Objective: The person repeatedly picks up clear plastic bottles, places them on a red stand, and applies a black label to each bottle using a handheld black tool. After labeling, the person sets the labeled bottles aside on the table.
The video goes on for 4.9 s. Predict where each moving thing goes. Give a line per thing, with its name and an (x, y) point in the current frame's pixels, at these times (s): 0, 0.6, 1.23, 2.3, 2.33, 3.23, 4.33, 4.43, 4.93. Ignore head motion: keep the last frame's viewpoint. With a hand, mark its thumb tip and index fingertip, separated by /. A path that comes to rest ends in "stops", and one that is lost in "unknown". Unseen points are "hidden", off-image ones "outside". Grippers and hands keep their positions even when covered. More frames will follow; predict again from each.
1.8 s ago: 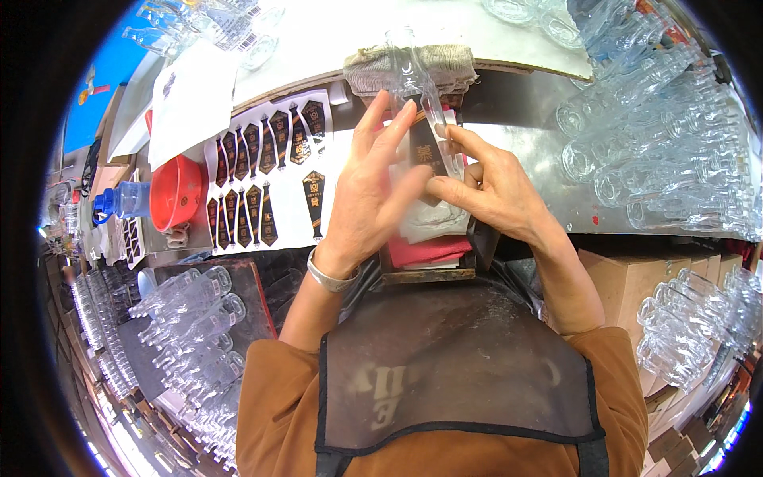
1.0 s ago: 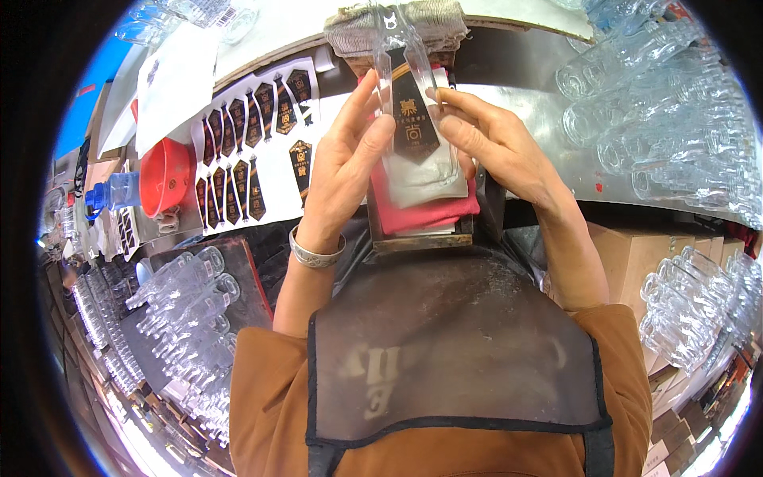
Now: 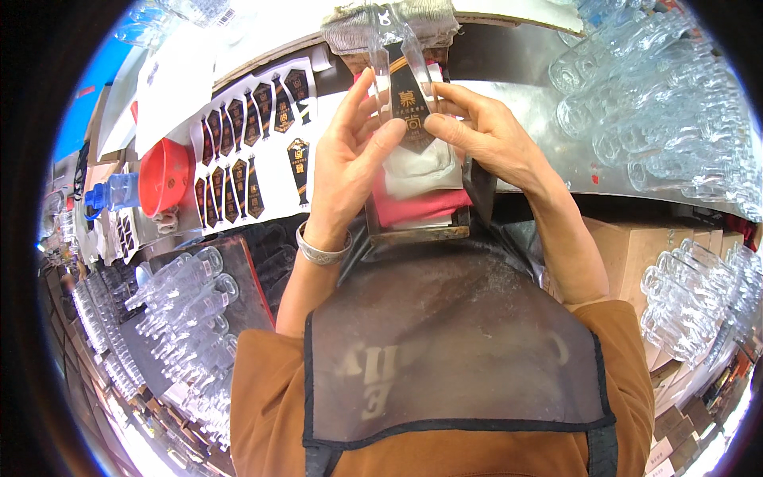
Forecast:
clear glass bottle: (408, 100) (413, 98) (411, 100) (410, 107) (411, 107) (411, 107) (403, 80) (413, 101) (405, 106)
black rubber scraper: (479, 187) (482, 71) (437, 25) (486, 54) (483, 59) (460, 93) (398, 152) (406, 23) (450, 211)
black and gold tie-shaped label: (408, 101) (416, 108) (414, 107) (413, 113) (413, 113) (414, 109) (405, 68) (414, 102) (405, 107)
left hand: (401, 128)/(368, 74) (403, 107)/(374, 42) (414, 107)/(370, 38) (391, 35)/(394, 75) (390, 36)/(396, 74) (374, 45)/(407, 64) (431, 193)/(357, 90) (429, 184)/(356, 82) (419, 189)/(352, 90)
right hand: (426, 120)/(421, 88) (490, 50)/(478, 40) (446, 17)/outside (497, 22)/(467, 20) (486, 21)/(458, 25) (397, 31)/(423, 69) (414, 148)/(392, 131) (412, 60)/(397, 41) (459, 192)/(440, 180)

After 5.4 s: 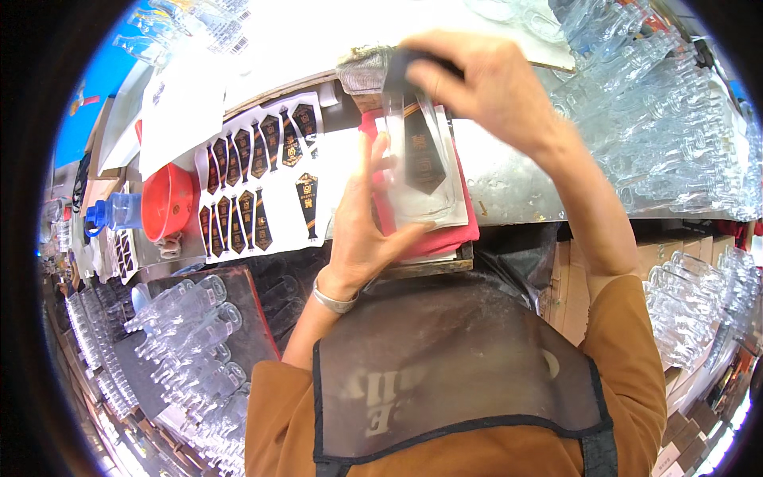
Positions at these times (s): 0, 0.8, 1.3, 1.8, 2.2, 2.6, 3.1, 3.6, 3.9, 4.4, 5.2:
clear glass bottle: (418, 145) (422, 142) (416, 150) (416, 151) (413, 151) (416, 152) (420, 143) (417, 143) (414, 133) stops
black rubber scraper: (411, 69) (463, 50) (471, 142) (470, 141) (468, 98) (398, 100) (465, 82) (484, 210) (490, 239) (510, 210) (495, 238)
clear barcode label: (157, 93) (157, 93) (157, 93) (157, 93) (157, 93) (157, 93) (157, 93) (157, 93) (157, 93) (158, 92) (194, 125)
left hand: (426, 222)/(367, 133) (370, 126)/(365, 99) (374, 83)/(407, 103) (386, 75)/(407, 107) (371, 77)/(400, 99) (343, 120)/(354, 108) (427, 219)/(381, 120) (442, 215)/(361, 115) (416, 214)/(375, 142) (183, 88)/(160, 98) (196, 146)/(192, 132)
right hand: (418, 76)/(407, 51) (465, 53)/(456, 32) (431, 72)/(432, 114) (420, 71)/(417, 113) (468, 83)/(457, 66) (407, 89)/(382, 72) (454, 103)/(439, 81) (469, 143)/(441, 161) (463, 182)/(464, 152) (495, 158)/(494, 139) (468, 202)/(464, 149)

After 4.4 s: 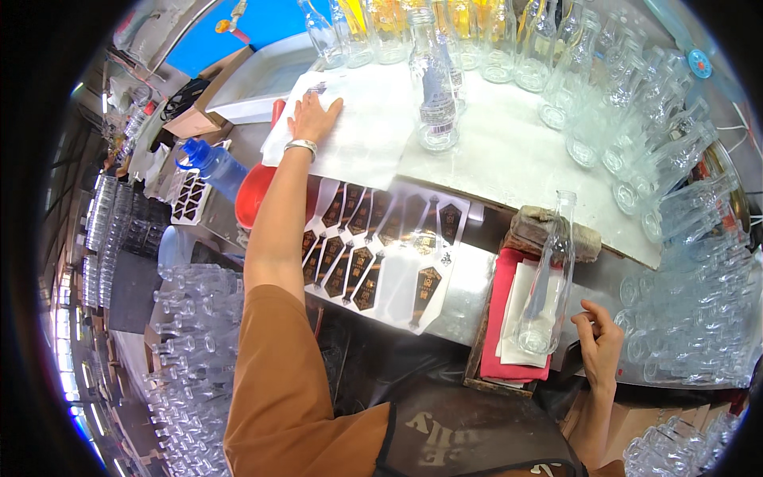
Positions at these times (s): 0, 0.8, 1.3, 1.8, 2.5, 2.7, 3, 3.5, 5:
black rubber scraper: (572, 361) (557, 380) (543, 364) (536, 380) (553, 346) (553, 347) (555, 346) (589, 272) (535, 340)
clear barcode label: (317, 88) (355, 157) (557, 288) (556, 304) (548, 295) (544, 292) (549, 298) (557, 304) (538, 294)
left hand: (341, 103)/(313, 94) (342, 175)/(346, 159) (532, 311)/(554, 271) (537, 310)/(558, 268) (535, 307)/(549, 268) unknown
right hand: (579, 319)/(583, 304) (550, 348)/(566, 309) (530, 343)/(558, 311) (530, 345)/(560, 311) (550, 297)/(551, 273) (549, 299)/(553, 273) (557, 296)/(554, 275) (587, 278)/(591, 259) (554, 342)/(556, 334)

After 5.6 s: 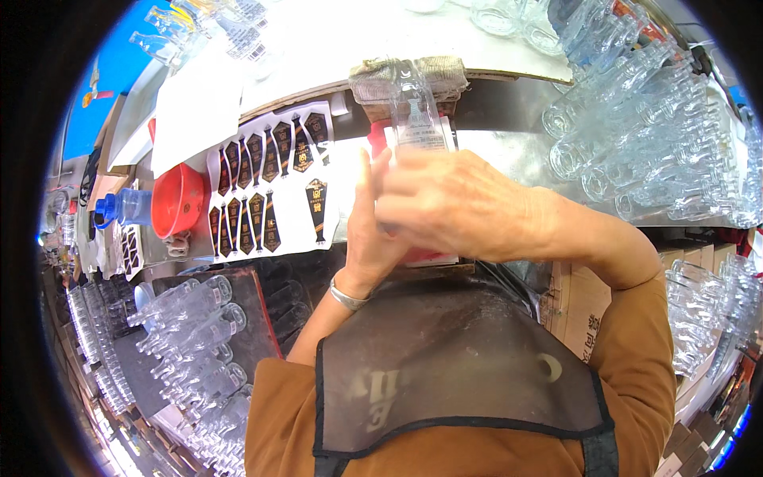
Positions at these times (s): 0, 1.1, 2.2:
clear glass bottle: (417, 129) (326, 12) outside
left hand: (424, 217)/(362, 147) outside outside
right hand: (408, 182)/(403, 172) (505, 204)/(501, 190) (491, 200)/(489, 179)

